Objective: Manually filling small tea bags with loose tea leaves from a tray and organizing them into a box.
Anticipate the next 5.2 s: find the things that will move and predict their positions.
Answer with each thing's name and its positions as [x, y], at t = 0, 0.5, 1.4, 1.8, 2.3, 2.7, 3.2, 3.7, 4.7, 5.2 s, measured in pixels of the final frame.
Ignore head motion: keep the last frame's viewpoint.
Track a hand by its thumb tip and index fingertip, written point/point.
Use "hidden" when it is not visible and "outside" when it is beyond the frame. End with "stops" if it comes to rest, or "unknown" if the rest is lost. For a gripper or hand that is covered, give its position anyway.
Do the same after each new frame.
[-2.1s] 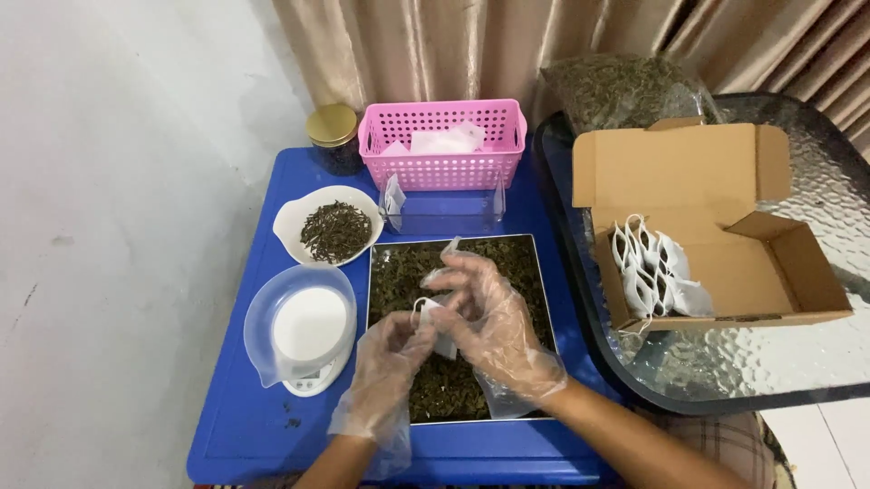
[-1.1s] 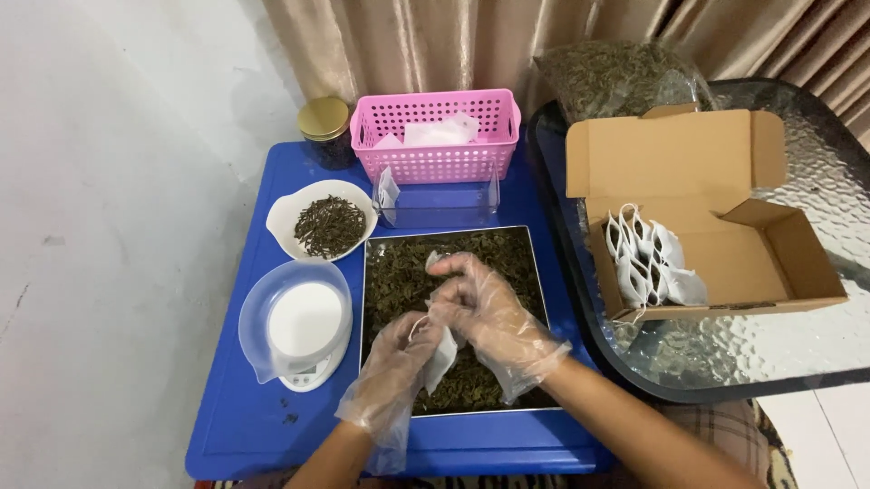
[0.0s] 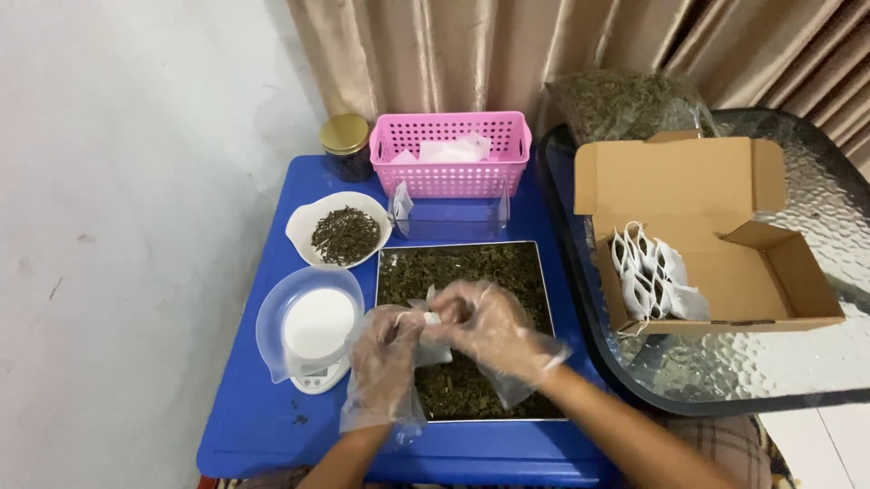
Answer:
white drawstring tea bag: [434, 342] [431, 330] [405, 194] [402, 204] [407, 205] stops
left hand: [417, 319]/[417, 321] [420, 320]/[421, 323] [311, 285]/[311, 274] [330, 290]/[328, 277] [341, 295]/[340, 281] [342, 293]/[342, 282] [344, 294]/[346, 283] [348, 297]/[350, 285] [339, 304]/[343, 280] [342, 301]/[351, 284]
right hand: [432, 323]/[431, 309] [434, 315]/[438, 319] [416, 183]/[411, 182] [403, 183]/[395, 197] [401, 181]/[398, 193] [433, 221]/[429, 206] [417, 222]/[417, 210] [417, 215]/[419, 207] [465, 156]/[478, 138] [451, 136]/[470, 139]

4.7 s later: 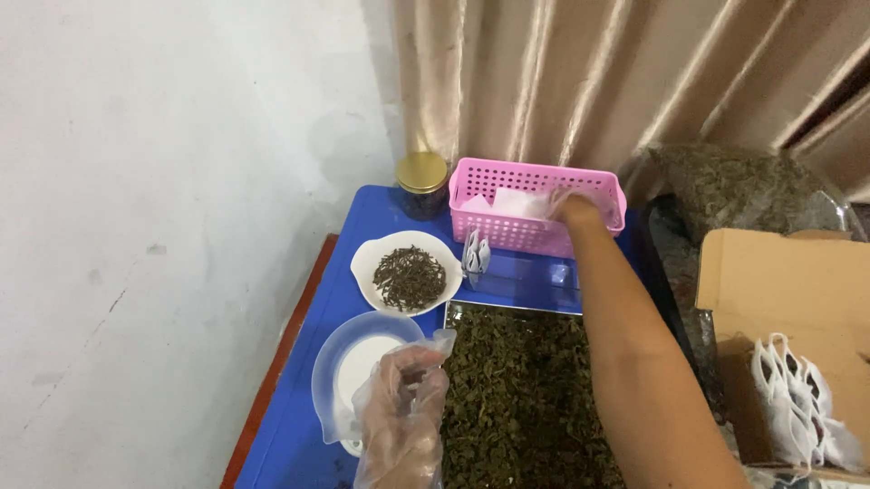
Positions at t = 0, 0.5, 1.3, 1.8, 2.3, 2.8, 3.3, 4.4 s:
white drawstring tea bag: hidden [557, 203] [486, 248] [532, 435] [572, 414] [574, 420] [583, 430] [562, 439]
left hand: [436, 389]/[443, 360] [433, 380]/[445, 360] [463, 373]/[456, 343] [521, 427]/[526, 426] [567, 460]/[566, 442] [549, 452]/[548, 443] [571, 465]/[563, 461] [580, 471]/[571, 459]
right hand: [545, 211]/[558, 193] [543, 193]/[560, 198] [527, 254]/[530, 270] [577, 462]/[566, 445] [593, 459]/[595, 460] [581, 475]/[584, 472] [584, 475]/[588, 477] [579, 470]/[570, 468]

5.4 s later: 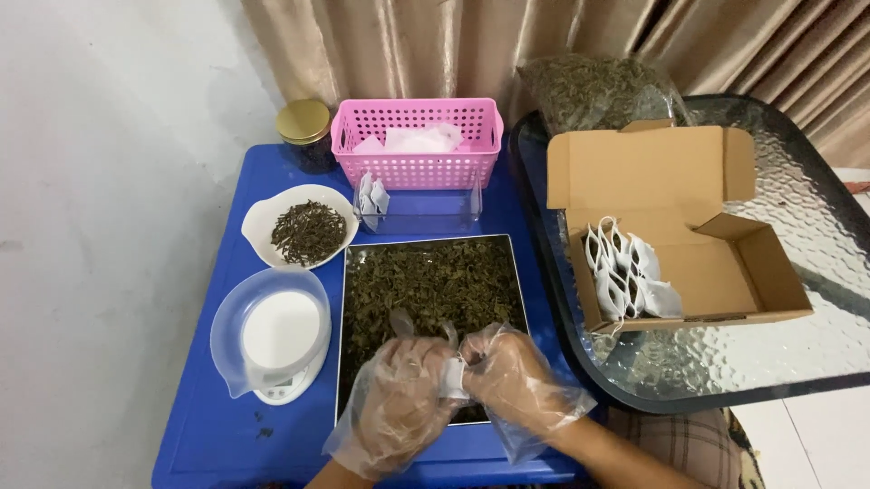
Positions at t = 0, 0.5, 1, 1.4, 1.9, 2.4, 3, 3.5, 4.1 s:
white drawstring tea bag: [453, 376] [449, 373] [399, 352] [384, 344] [383, 345] [386, 345] [406, 347] [428, 350] [433, 353]
left hand: [467, 384]/[450, 353] [442, 373]/[440, 359] [411, 346]/[413, 326] [392, 349]/[392, 321] [391, 348]/[388, 313] [393, 350]/[389, 314] [415, 353]/[415, 319] [439, 357]/[427, 336] [437, 363]/[432, 342]
right hand: [459, 370]/[463, 373] [452, 369]/[460, 379] [485, 331]/[470, 324] [472, 342]/[460, 353] [449, 332]/[462, 341] [455, 331]/[459, 327] [460, 323]/[460, 323] [508, 322]/[478, 314] [454, 348]/[453, 331]

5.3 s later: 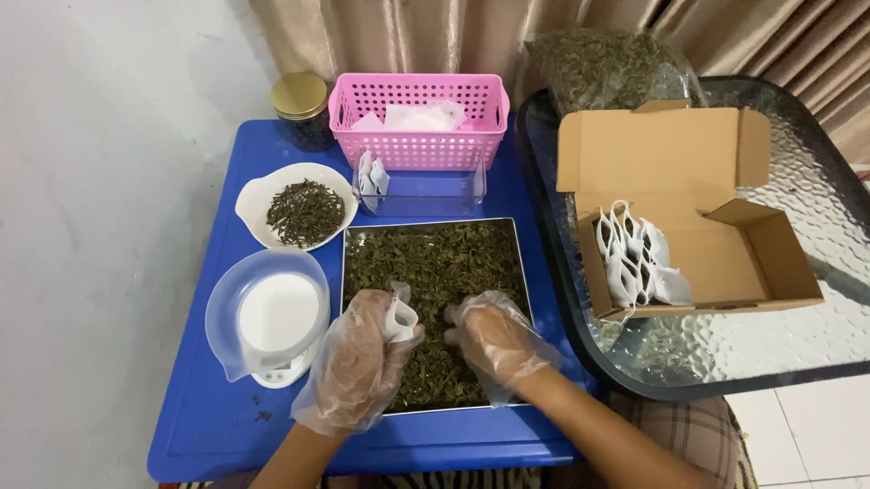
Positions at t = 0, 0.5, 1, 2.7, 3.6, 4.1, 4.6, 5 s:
white drawstring tea bag: [400, 322] [398, 322] [392, 321] [364, 308] stops
left hand: [417, 326]/[400, 302] [413, 325]/[398, 300] [408, 325]/[396, 306] [379, 310]/[369, 300] stops
right hand: [462, 325]/[448, 320] [452, 322]/[448, 315] [448, 315]/[451, 310] [474, 311]/[459, 293] [463, 358]/[460, 371] [428, 347]/[421, 336] [442, 308]/[438, 301] [494, 323]/[472, 316]

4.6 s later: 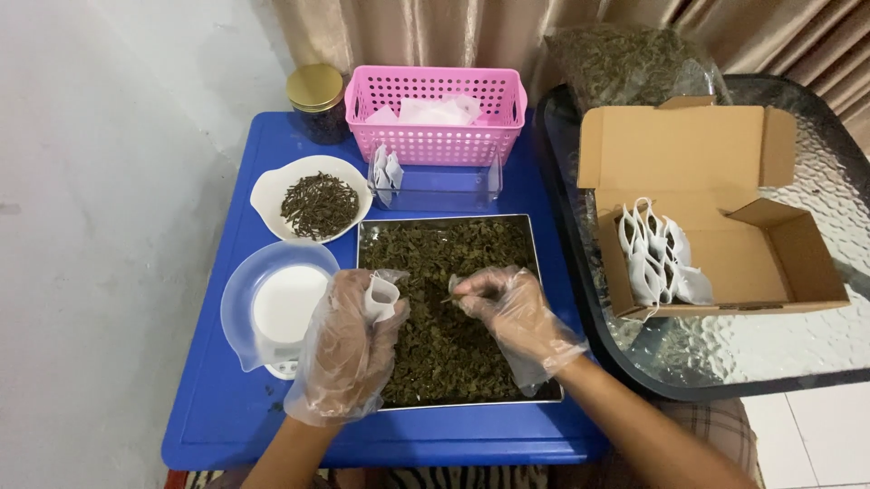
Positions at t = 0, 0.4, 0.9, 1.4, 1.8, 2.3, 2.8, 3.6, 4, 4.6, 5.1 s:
white drawstring tea bag: [381, 299] [378, 296] [381, 298] [381, 297] [380, 298] [400, 304] [438, 324] [437, 327] [432, 325] [446, 324] [449, 337]
left hand: [394, 302]/[384, 293] [393, 302]/[382, 291] [398, 303]/[384, 293] [397, 301]/[383, 294] [395, 301]/[385, 294] [417, 304]/[400, 295] [442, 335]/[435, 306] [439, 337]/[431, 304] [431, 328]/[431, 310] [470, 349]/[446, 304] [440, 330]/[436, 319]
right hand: [459, 302]/[454, 294] [508, 318]/[486, 311] [463, 305]/[462, 299] [439, 331]/[438, 312] [449, 325]/[451, 325] [454, 314]/[456, 306] [464, 299]/[469, 289] [460, 313]/[454, 299] [461, 331]/[458, 307] [539, 300]/[482, 301] [459, 336]/[450, 338]

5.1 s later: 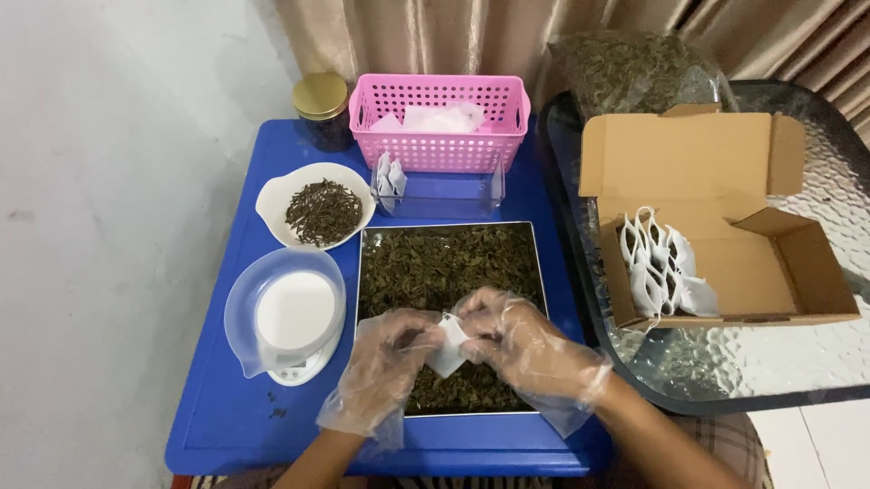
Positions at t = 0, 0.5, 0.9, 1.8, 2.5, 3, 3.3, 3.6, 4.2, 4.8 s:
white drawstring tea bag: [449, 346] [454, 339] [445, 315] [442, 321] [437, 324] [444, 329] [424, 306] [416, 299] [419, 308] [435, 322]
left hand: [440, 339]/[436, 327] [443, 343]/[447, 321] [449, 345]/[444, 316] [443, 335]/[428, 340] [429, 328]/[423, 330] [425, 318]/[444, 321] [394, 306]/[413, 299] [388, 300]/[406, 302] [397, 307]/[407, 301] [413, 317]/[427, 311]
right hand: [458, 345]/[450, 347] [466, 343]/[455, 345] [468, 326]/[459, 318] [468, 328]/[453, 329] [458, 334]/[438, 326] [460, 342]/[442, 328] [477, 321]/[466, 313] [473, 338]/[467, 327] [456, 330]/[454, 332] [475, 299]/[474, 286]

